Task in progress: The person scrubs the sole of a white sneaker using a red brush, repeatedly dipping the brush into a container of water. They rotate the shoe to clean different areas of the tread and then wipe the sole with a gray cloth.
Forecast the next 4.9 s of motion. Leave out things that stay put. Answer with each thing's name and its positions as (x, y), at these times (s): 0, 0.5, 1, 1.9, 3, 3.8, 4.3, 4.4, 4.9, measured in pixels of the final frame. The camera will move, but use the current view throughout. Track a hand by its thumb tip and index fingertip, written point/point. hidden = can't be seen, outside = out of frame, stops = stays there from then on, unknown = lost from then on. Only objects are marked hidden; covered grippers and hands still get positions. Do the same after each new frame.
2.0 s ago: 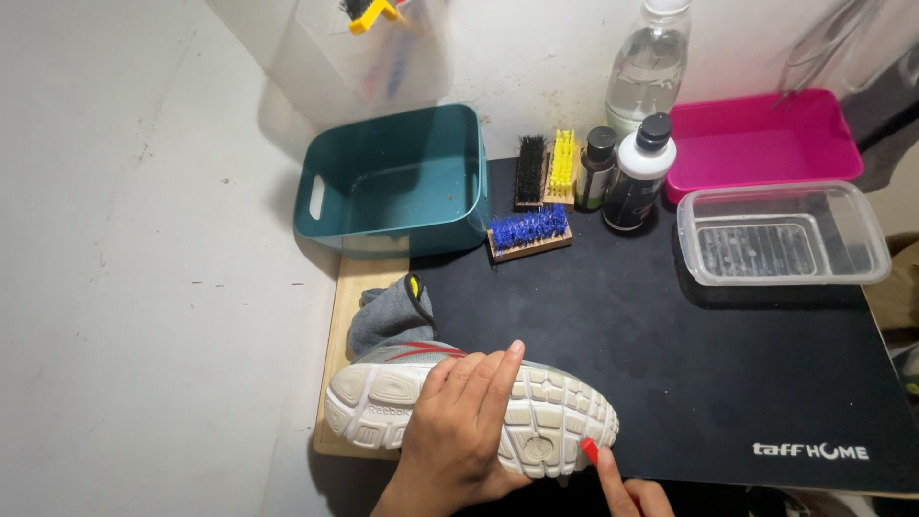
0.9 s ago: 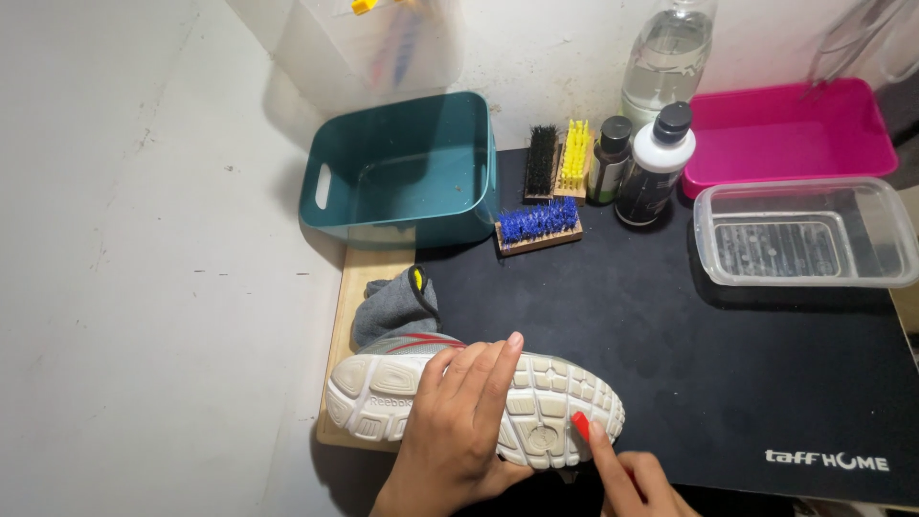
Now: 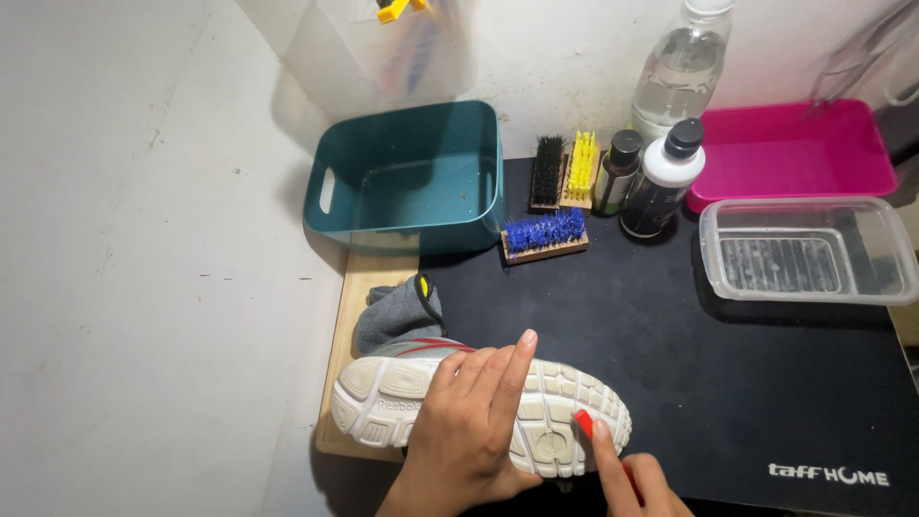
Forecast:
white sneaker: (481, 406) (476, 409) (478, 393) (476, 387) (476, 390) (473, 385) (475, 390) (475, 392) (477, 398)
red brush: (587, 427) (577, 416) (572, 385) (590, 417) (594, 413) (563, 360) (577, 380) (594, 407) (585, 413)
left hand: (542, 462)/(530, 339) (539, 453)/(523, 336) (543, 448)/(522, 314) (550, 432)/(521, 307) (553, 421)/(524, 322) (534, 436)/(519, 318) (538, 445)/(519, 314) stops
right hand: (636, 473)/(596, 423) (640, 470)/(590, 408) (635, 444)/(584, 380) (639, 464)/(596, 410) (651, 465)/(601, 403) (619, 399)/(575, 355) (632, 431)/(584, 368) (654, 440)/(595, 387) (650, 449)/(595, 395)

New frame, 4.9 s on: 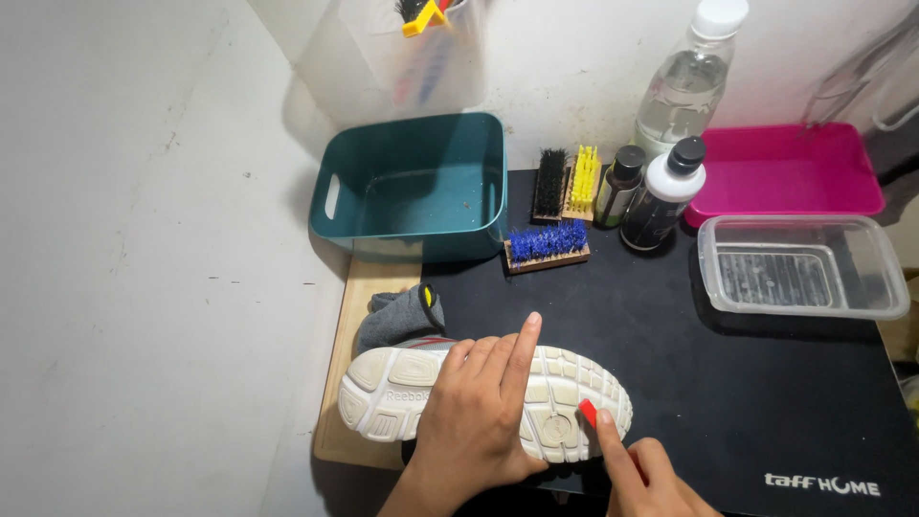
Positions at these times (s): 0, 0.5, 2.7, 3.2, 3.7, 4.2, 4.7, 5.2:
red brush: (590, 416) (580, 395) (550, 397) (574, 420) (588, 440) (592, 444) (587, 379) (588, 407)
left hand: (547, 445)/(536, 319) (549, 454)/(542, 328) (534, 429)/(528, 317) (548, 431)/(529, 314) (550, 438)/(529, 315) (550, 442)/(528, 315) (548, 448)/(528, 309) (557, 442)/(532, 310)
right hand: (653, 452)/(600, 398) (618, 455)/(591, 392) (617, 458)/(565, 391) (636, 462)/(583, 410) (652, 486)/(593, 418) (647, 495)/(600, 434) (625, 431)/(592, 374) (639, 472)/(595, 400)

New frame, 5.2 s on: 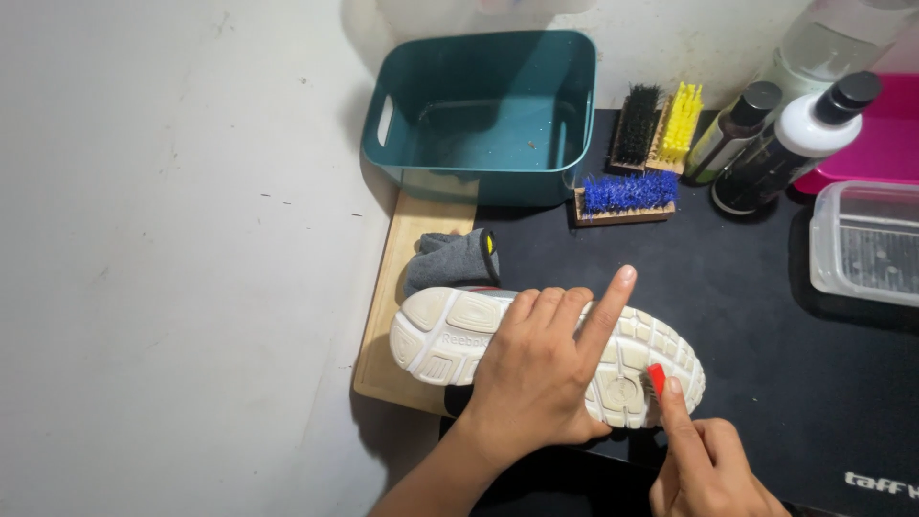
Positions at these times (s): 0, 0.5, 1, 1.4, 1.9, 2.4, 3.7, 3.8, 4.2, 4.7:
red brush: (659, 383) (654, 424) (652, 348) (659, 376) (661, 373) (669, 392) (699, 386) (715, 391) (683, 371) (650, 354)
left hand: (623, 417)/(625, 272) (625, 421)/(623, 272) (621, 425)/(625, 266) (622, 425)/(628, 269) (617, 420)/(627, 270) (613, 424)/(622, 269) (625, 404)/(632, 279) (620, 415)/(630, 282) (551, 396)/(528, 306) (545, 386)/(523, 303)
right hand: (709, 459)/(671, 378) (692, 458)/(661, 420) (695, 409)/(663, 340) (704, 418)/(670, 369) (692, 408)/(669, 366) (733, 441)/(678, 375) (716, 410)/(661, 349) (726, 412)/(672, 355) (684, 398)/(636, 344) (652, 391)/(610, 340)

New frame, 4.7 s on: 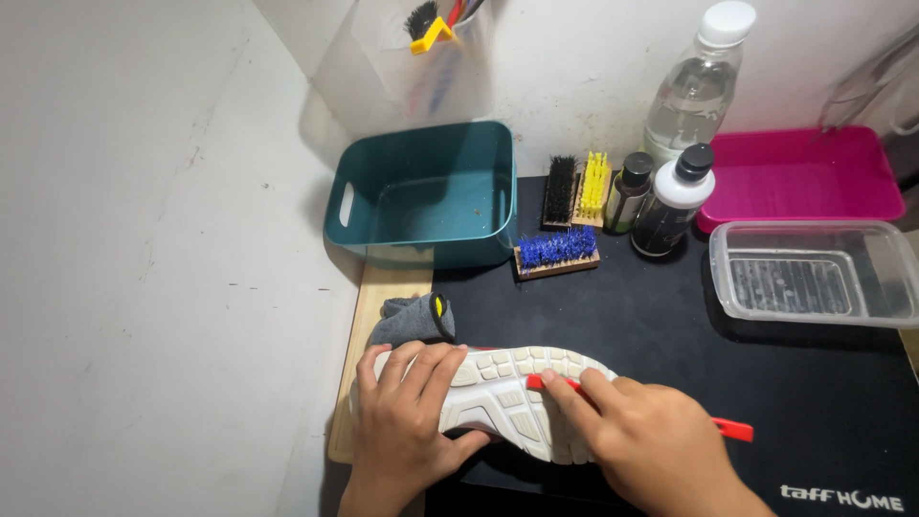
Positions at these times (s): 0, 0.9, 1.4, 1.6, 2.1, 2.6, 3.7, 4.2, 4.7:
white sneaker: (485, 398) (484, 406) (498, 415) (498, 414) (506, 400) (485, 403) stops
red brush: (583, 389) (591, 405) (662, 424) (687, 409) (690, 406) (690, 410) (680, 440) (670, 427) (672, 422)
left hand: (493, 429)/(461, 355) (488, 426)/(450, 355) (491, 440)/(457, 382) (490, 442)/(463, 387) (505, 436)/(522, 393) outside/(603, 508) unknown
right hand: (590, 424)/(546, 381) (613, 435)/(551, 386) (672, 443)/(661, 398) (693, 429)/(681, 385) (700, 424)/(684, 379) (700, 428)/(687, 388) (613, 447)/(653, 387) (601, 438)/(644, 378) (615, 438)/(652, 377)

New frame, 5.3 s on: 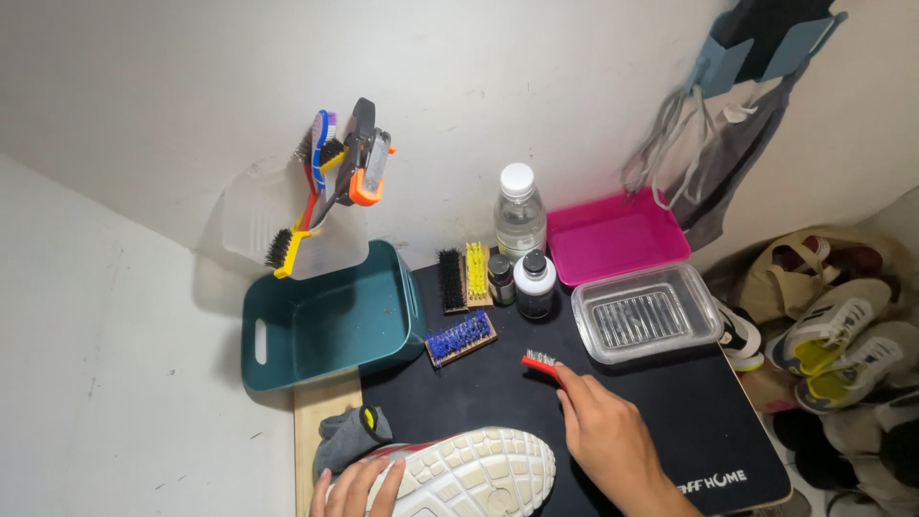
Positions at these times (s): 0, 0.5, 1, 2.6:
white sneaker: (438, 481) (411, 478) (482, 416) (504, 376)
red brush: (561, 378) (505, 353) (505, 353) hidden
gray cloth: (352, 435) (352, 435) (352, 435) (458, 408)
left hand: (436, 509)/(399, 461) (410, 514)/(368, 464) (390, 469)/(351, 435) (438, 427)/(445, 390)
right hand: (564, 398)/(557, 367) (517, 412)/(508, 389) (547, 422)/(530, 390) (531, 389)/(524, 362)

